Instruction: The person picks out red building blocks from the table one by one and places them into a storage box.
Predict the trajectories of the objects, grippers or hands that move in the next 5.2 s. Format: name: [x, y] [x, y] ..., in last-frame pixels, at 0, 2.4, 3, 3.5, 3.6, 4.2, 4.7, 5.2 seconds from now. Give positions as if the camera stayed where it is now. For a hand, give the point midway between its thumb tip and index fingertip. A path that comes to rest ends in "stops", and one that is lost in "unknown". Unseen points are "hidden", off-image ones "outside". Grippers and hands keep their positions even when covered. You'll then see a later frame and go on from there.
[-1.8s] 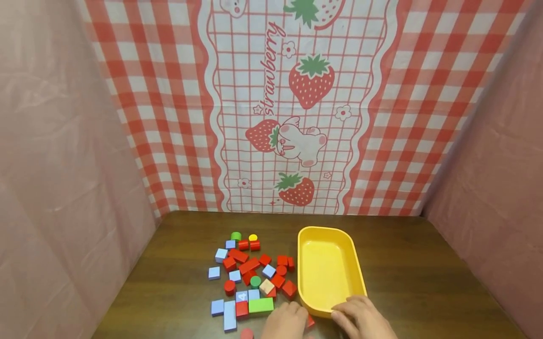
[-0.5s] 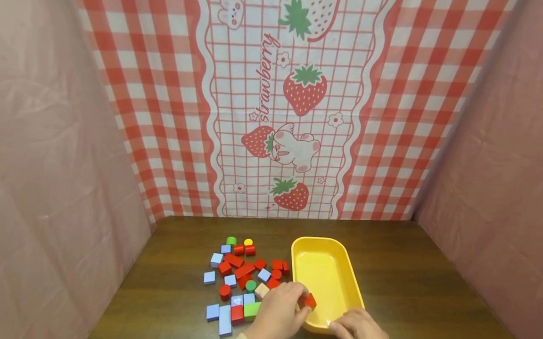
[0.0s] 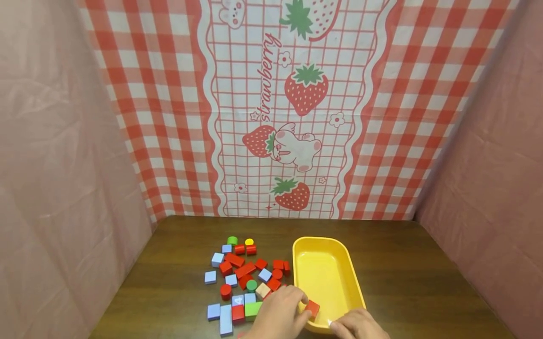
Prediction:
small red rounded block: hidden [257, 334] [307, 282] [302, 291] stops
red cube block: [285, 292] [285, 292] hidden hidden hidden [285, 291] [285, 282] [306, 295]
left hand: [314, 308] [274, 335] [314, 284] [314, 292] [314, 291] [292, 287] [293, 285] [314, 294]

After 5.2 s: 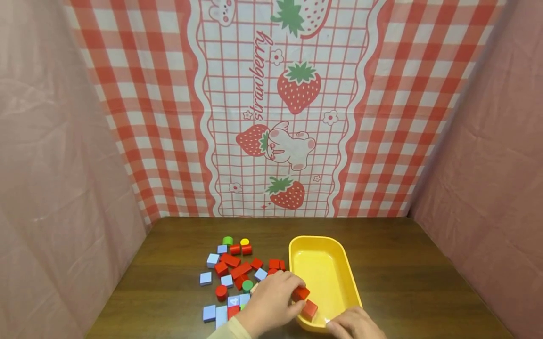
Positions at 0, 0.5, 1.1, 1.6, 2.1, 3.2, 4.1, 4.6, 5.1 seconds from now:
red cube block: [268, 282] [268, 282] [268, 282] [268, 282] [268, 284] [280, 281] [307, 306] stops
left hand: [309, 293] [313, 302] [313, 307] [312, 306] [281, 283] [291, 285] [315, 303] [271, 300] [245, 320]

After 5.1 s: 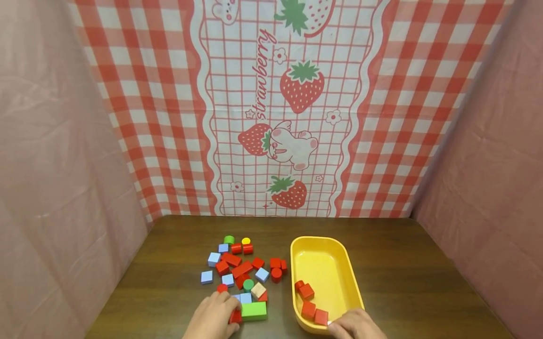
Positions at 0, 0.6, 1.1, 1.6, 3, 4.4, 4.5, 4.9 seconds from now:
red cube block: [236, 315] [263, 299] [322, 293] [322, 301] stops
red cylinder block: [222, 288] [222, 288] [222, 288] [222, 288] [229, 282] [318, 284] [318, 285] [317, 290]
left hand: [245, 320] [273, 299] [331, 291] [329, 302] [244, 282] [327, 285] [326, 286] [326, 291]

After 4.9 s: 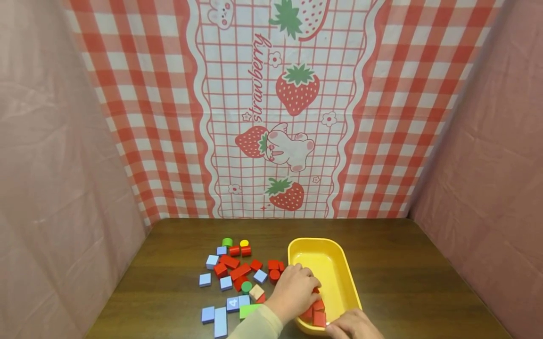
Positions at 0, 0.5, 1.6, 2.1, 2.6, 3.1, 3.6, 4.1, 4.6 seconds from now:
red triangular block: [261, 299] [261, 299] hidden hidden [270, 307] [262, 305] [302, 273] [313, 285] [311, 284]
plain wooden cube: [256, 293] [256, 293] [256, 293] [268, 296] [276, 298] stops
left hand: [323, 291] [324, 291] [284, 312] [285, 304] [284, 301] [275, 294] [310, 274] [320, 282] [270, 264]

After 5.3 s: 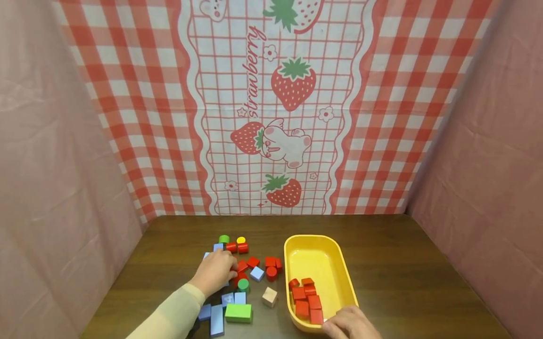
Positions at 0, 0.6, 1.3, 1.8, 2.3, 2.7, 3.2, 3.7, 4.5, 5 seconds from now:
red cube block: [238, 278] [240, 281] [240, 282] [280, 262] [300, 269] [298, 272] [297, 274] stops
red cylinder block: [271, 273] [271, 273] [271, 273] [271, 273] [271, 273] [271, 273] [271, 273] [271, 273] [269, 266] [301, 258]
left hand: [243, 272] [252, 280] [246, 282] [291, 262] [307, 268] [306, 270] [306, 268] [275, 256] [279, 261] [309, 258]
right hand: [327, 325] [328, 325] [328, 326] [328, 325] [328, 325] [337, 303] [351, 299] stops

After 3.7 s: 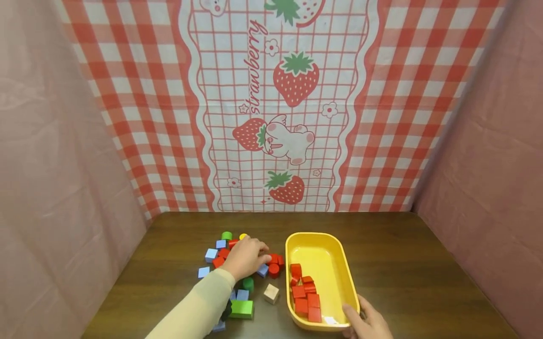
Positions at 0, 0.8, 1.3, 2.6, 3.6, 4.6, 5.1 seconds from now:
red cylinder block: [274, 270] [271, 263] [303, 256] [307, 269] stops
red cube block: [273, 258] hidden hidden hidden [277, 259] [292, 259] [299, 259]
left hand: [277, 254] [280, 259] [311, 256] [307, 250] [283, 259] [304, 256] [306, 255]

